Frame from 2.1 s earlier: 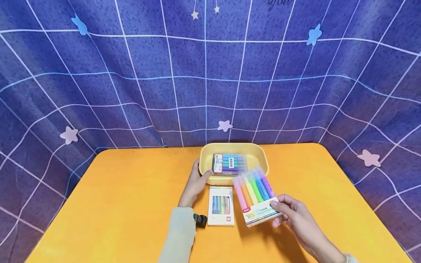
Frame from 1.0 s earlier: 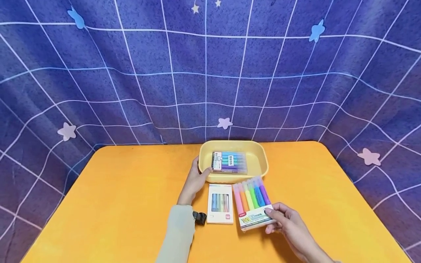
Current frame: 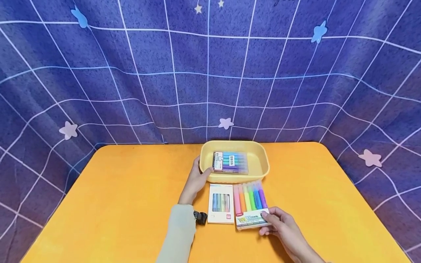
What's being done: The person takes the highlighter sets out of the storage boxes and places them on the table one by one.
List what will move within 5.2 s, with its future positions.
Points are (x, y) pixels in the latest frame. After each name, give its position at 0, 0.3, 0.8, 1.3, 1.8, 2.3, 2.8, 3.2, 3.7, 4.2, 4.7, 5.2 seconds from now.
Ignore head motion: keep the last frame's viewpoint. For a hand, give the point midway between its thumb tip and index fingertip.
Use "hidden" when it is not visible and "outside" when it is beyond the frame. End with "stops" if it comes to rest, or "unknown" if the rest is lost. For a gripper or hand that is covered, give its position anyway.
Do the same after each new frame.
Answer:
right hand: (257, 214) (258, 215) (260, 217) (260, 218) (261, 218) (261, 217) (262, 209) (260, 199) (256, 185) (254, 173) (247, 163) (243, 157)

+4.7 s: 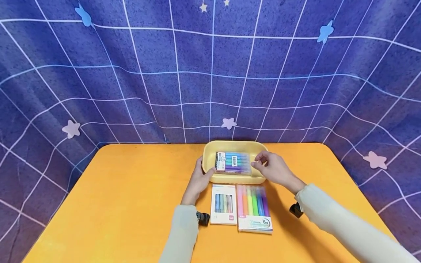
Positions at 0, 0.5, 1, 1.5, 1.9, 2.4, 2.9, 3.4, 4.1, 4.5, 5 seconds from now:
right hand: (250, 164) (246, 158) (244, 154) (239, 155) (234, 154) (233, 156) (235, 161) (236, 164) (232, 162) (233, 160) (235, 161)

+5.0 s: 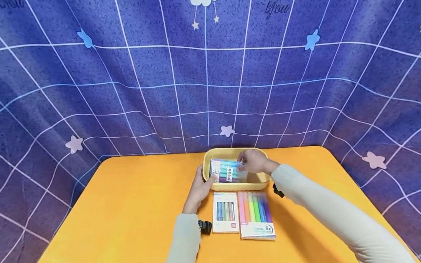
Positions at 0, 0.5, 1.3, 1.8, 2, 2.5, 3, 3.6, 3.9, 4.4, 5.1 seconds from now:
blue-purple highlighter pack: (228, 172) (227, 173) (231, 172) (231, 167) (230, 166) (236, 164) (239, 160) (243, 156) (249, 156) (263, 163) (276, 167)
right hand: (234, 167) (235, 172) (237, 168) (237, 165) (236, 163) (243, 161) (246, 160) (251, 157) (259, 159) (274, 167) (287, 172)

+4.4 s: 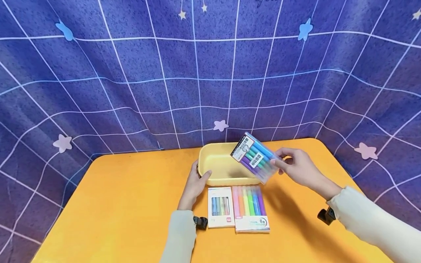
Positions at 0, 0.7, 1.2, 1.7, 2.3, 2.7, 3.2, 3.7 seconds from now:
blue-purple highlighter pack: (256, 158) (269, 161) (273, 168) (278, 176) (284, 193) (289, 203) (285, 208) (283, 208)
right hand: (267, 161) (280, 167) (285, 172) (290, 182) (295, 204) (298, 216) (293, 220) (292, 218)

